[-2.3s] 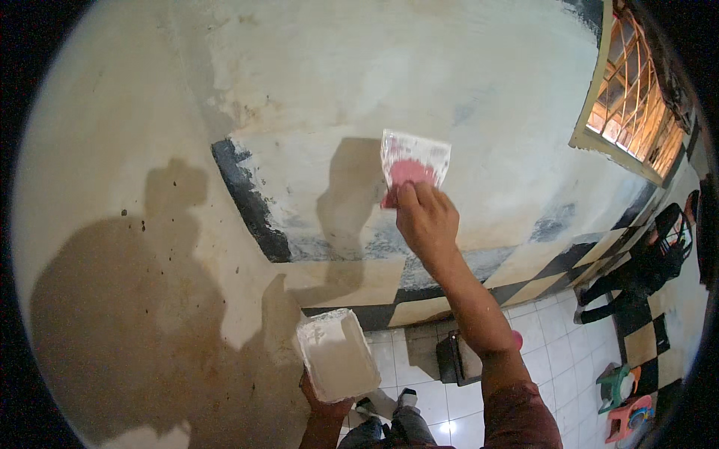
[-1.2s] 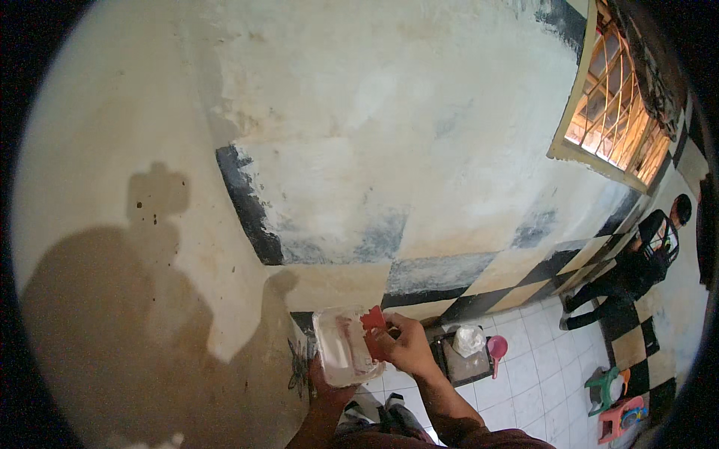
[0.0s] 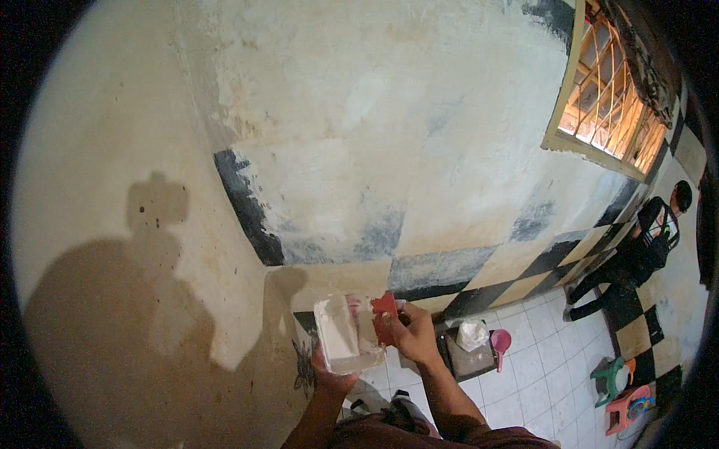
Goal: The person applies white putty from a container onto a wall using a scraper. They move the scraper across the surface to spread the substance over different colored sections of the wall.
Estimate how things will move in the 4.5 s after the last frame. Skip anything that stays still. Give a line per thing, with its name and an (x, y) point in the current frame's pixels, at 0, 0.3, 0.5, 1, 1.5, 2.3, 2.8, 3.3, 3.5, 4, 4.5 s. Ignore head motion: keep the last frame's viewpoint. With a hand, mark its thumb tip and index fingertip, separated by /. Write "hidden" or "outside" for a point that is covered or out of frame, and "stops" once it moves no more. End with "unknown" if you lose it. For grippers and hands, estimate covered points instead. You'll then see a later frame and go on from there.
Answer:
red plastic putty scraper: (371, 322) (370, 323) (373, 322) (376, 318) (357, 231) (293, 57) outside (190, 17) outside (207, 14) (197, 35)
plastic container of white putty: (346, 333) (345, 332) (346, 330) (345, 327) (338, 319) (315, 327) (313, 331) (300, 334) stops
left hand: (321, 343)/(340, 321) (320, 338)/(341, 319) (317, 334)/(342, 316) (315, 330)/(339, 311) (306, 322)/(332, 305) (288, 336)/(308, 317) (285, 341)/(305, 321) (277, 347)/(292, 325) stops
right hand: (386, 312)/(382, 309) (392, 311)/(387, 314) (393, 312)/(389, 312) (394, 311)/(389, 308) (384, 234)/(373, 224) (288, 97)/(287, 82) outside (202, 30)/(213, 22) (226, 8)/(231, 3) (228, 28)/(231, 22) (225, 33)/(221, 30)

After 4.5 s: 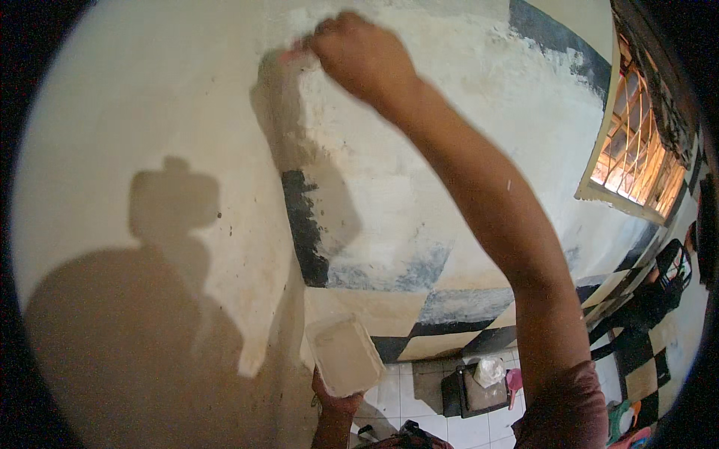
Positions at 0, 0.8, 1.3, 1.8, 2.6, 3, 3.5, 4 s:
red plastic putty scraper: (297, 51) (371, 27) (343, 69) (333, 28) (334, 147) (363, 41) (364, 293) (361, 324)
plastic container of white putty: (345, 355) (353, 355) (355, 355) (348, 356) (344, 353) (345, 352) (357, 345) (363, 345)
left hand: (322, 360)/(340, 344) (325, 361)/(346, 345) (322, 362)/(341, 346) (319, 365)/(339, 347) (316, 359)/(337, 342) (314, 360)/(335, 341) (325, 349)/(348, 333) (339, 341)/(361, 324)
right hand: (326, 56)/(321, 52) (382, 48)/(375, 36) (335, 98)/(321, 93) (340, 35)/(336, 30) (337, 163)/(322, 166) (357, 69)/(351, 50) (383, 298)/(374, 281) (368, 328)/(370, 315)

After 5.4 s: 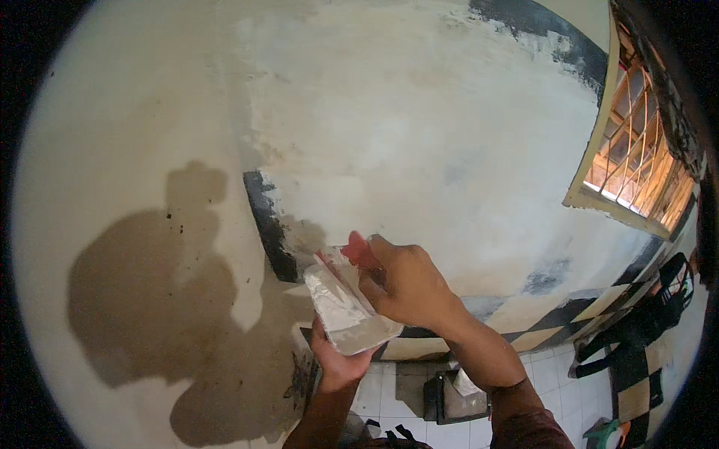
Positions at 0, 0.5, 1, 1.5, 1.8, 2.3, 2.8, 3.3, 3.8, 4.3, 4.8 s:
red plastic putty scraper: (351, 269) (352, 248) (317, 30) (288, 117) outside (270, 44) (266, 21) (259, 133) (261, 121) (289, 89) (281, 32)
plastic container of white putty: (349, 309) (313, 292) (296, 281) (288, 295) (279, 299) (283, 305) (286, 307) (280, 311) (282, 316) (289, 319) (298, 319)
left hand: (318, 312)/(344, 291) (279, 294)/(310, 274) (263, 282)/(293, 262) (257, 299)/(285, 278) (258, 314)/(278, 284) (249, 312)/(275, 290) (253, 312)/(277, 291) (251, 314)/(276, 293) (255, 320)/(282, 301) (257, 326)/(283, 305) (265, 321)/(291, 303)
right hand: (367, 282)/(367, 264) (369, 239)/(360, 232) (318, 38)/(324, 32) (282, 142)/(275, 123) (333, 14)/(338, 13) (260, 80)/(263, 60) (284, 28)/(282, 27) (264, 140)/(276, 125) (265, 143)/(267, 127) (265, 130)/(269, 116) (308, 37)/(287, 42)

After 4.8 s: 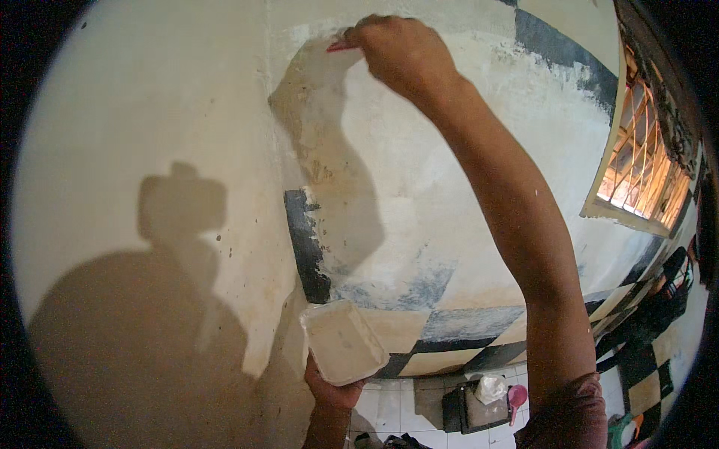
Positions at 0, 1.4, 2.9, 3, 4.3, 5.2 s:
red plastic putty scraper: (342, 44) (398, 106) (391, 115) (397, 89) (385, 315) (399, 305)
plastic container of white putty: (344, 342) (351, 341) (356, 346) (359, 346) (374, 336) (376, 329)
left hand: (309, 347)/(334, 326) (318, 345)/(343, 323) (325, 348)/(353, 329) (326, 348)/(355, 329) (343, 334)/(373, 317) (344, 327)/(373, 308)
right hand: (372, 53)/(345, 55) (394, 133)/(385, 108) (425, 125)/(387, 111) (434, 110)/(392, 91) (392, 312)/(388, 291) (413, 295)/(406, 294)

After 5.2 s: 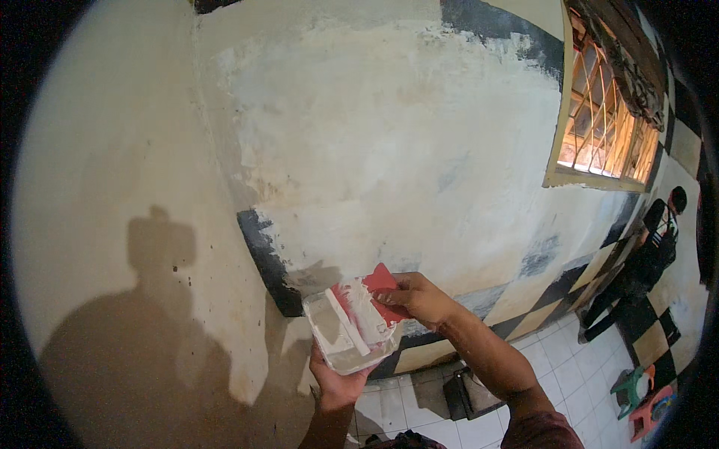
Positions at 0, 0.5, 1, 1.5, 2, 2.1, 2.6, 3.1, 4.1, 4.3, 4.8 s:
red plastic putty scraper: (365, 306) (372, 288) (380, 71) (354, 65) outside (305, 7) (344, 47) (326, 51) (413, 62) outside (237, 19)
plastic container of white putty: (348, 333) (349, 329) (338, 326) (332, 327) (329, 332) (325, 332) (325, 331) (322, 336) (336, 336) (337, 338) (331, 338)
left hand: (317, 336)/(342, 313) (316, 329)/(347, 309) (309, 329)/(335, 306) (303, 332)/(329, 310) (301, 338)/(325, 318) (296, 339)/(320, 318) (304, 341)/(323, 315) (292, 343)/(315, 320) (310, 342)/(327, 316) (308, 343)/(332, 321) (299, 345)/(323, 323)
right hand: (377, 295)/(371, 295) (387, 279)/(376, 274) (394, 59)/(391, 57) (354, 94)/(351, 68) outside (304, 32)/(309, 26) (348, 57)/(338, 57) (315, 82)/(312, 80) (413, 83)/(408, 73) (458, 5)/outside (259, 27)/(257, 25)

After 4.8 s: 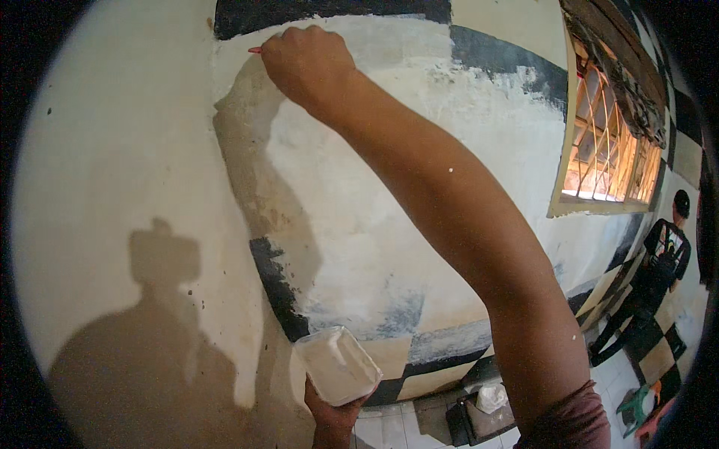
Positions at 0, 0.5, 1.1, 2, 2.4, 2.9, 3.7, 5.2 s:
red plastic putty scraper: (257, 49) (264, 89) (270, 57) (404, 102) (420, 93) (389, 331) (374, 344) (371, 329)
plastic container of white putty: (338, 365) (328, 367) (325, 366) (341, 361) (359, 361) (371, 361) (359, 358) (353, 350)
left hand: (307, 370)/(330, 350) (298, 376)/(322, 353) (295, 371)/(321, 348) (328, 375)/(337, 345) (373, 375)/(356, 345) (340, 363)/(364, 343) (328, 361)/(353, 340) (321, 355)/(345, 334)
right hand: (278, 59)/(276, 57) (270, 109)/(262, 108) (272, 64)/(279, 56) (409, 114)/(393, 101) (423, 121)/(410, 101) (396, 320)/(397, 317) (377, 335)/(380, 330) (378, 325)/(380, 323)

